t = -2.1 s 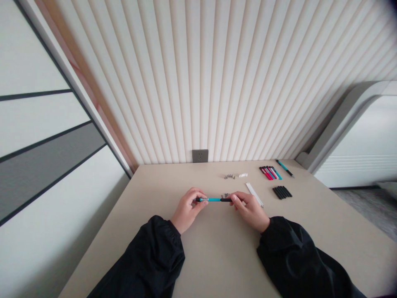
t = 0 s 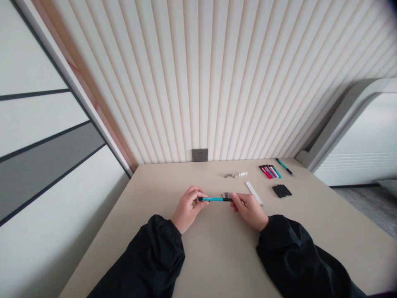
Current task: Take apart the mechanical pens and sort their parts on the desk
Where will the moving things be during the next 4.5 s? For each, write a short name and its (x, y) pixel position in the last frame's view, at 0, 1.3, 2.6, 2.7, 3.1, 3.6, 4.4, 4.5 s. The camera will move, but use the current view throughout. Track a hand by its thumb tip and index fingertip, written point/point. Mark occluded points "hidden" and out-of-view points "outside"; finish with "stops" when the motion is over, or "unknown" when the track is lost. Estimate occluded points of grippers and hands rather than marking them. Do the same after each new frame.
teal and black mechanical pen: (216, 199) (216, 198) (234, 190) (239, 195) (246, 204) (250, 201) (249, 200) (247, 199)
right hand: (232, 195)/(231, 208) (230, 197)/(232, 206) (236, 191)/(233, 184) (246, 184)/(236, 188) (250, 185)/(250, 203) (258, 182)/(251, 198) (257, 182)/(247, 196) (255, 181)/(242, 190)

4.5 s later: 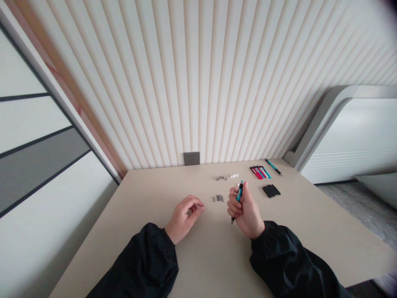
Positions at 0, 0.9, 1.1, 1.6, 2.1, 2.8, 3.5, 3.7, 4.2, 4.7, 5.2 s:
teal and black mechanical pen: (238, 201) (279, 171) (280, 173) (274, 174) (272, 170) (273, 170) (271, 166) stops
left hand: (202, 208)/(203, 209) (202, 208)/(203, 210) (202, 207)/(204, 210) (202, 207)/(204, 209) (202, 207)/(204, 210) (204, 207)/(205, 210) (204, 208)/(206, 209) (204, 208)/(205, 210) (197, 206)/(201, 200) (199, 211)/(204, 210) (199, 211)/(204, 211)
right hand: (244, 184)/(233, 193) (278, 175)/(277, 172) (283, 177)/(281, 176) (279, 179)/(278, 176) (277, 174)/(275, 174) (281, 178)/(280, 176) (279, 174)/(278, 174) (279, 174)/(277, 173) (264, 177)/(261, 175) (240, 191)/(240, 184) (237, 189)/(233, 185)

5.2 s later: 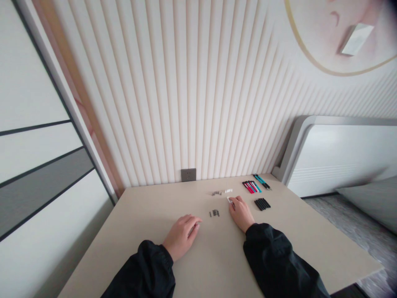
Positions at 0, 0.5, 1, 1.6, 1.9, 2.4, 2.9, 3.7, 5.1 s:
black pen grip tube: hidden hidden hidden hidden hidden hidden hidden (206, 216) (193, 225)
left hand: (197, 225)/(202, 225) (193, 224)/(198, 223) (192, 227)/(196, 227) (181, 229)/(184, 229) (184, 228)/(185, 230) (185, 230)/(186, 232) (184, 230)/(187, 232) (191, 230)/(193, 223) (195, 227)/(194, 225)
right hand: (232, 204)/(228, 200) (228, 207)/(225, 201) (228, 210)/(226, 201) (221, 216)/(217, 216) (252, 205)/(250, 200) (257, 206)/(255, 202) (256, 206)/(253, 204) (210, 219)/(204, 211) (196, 231)/(193, 227)

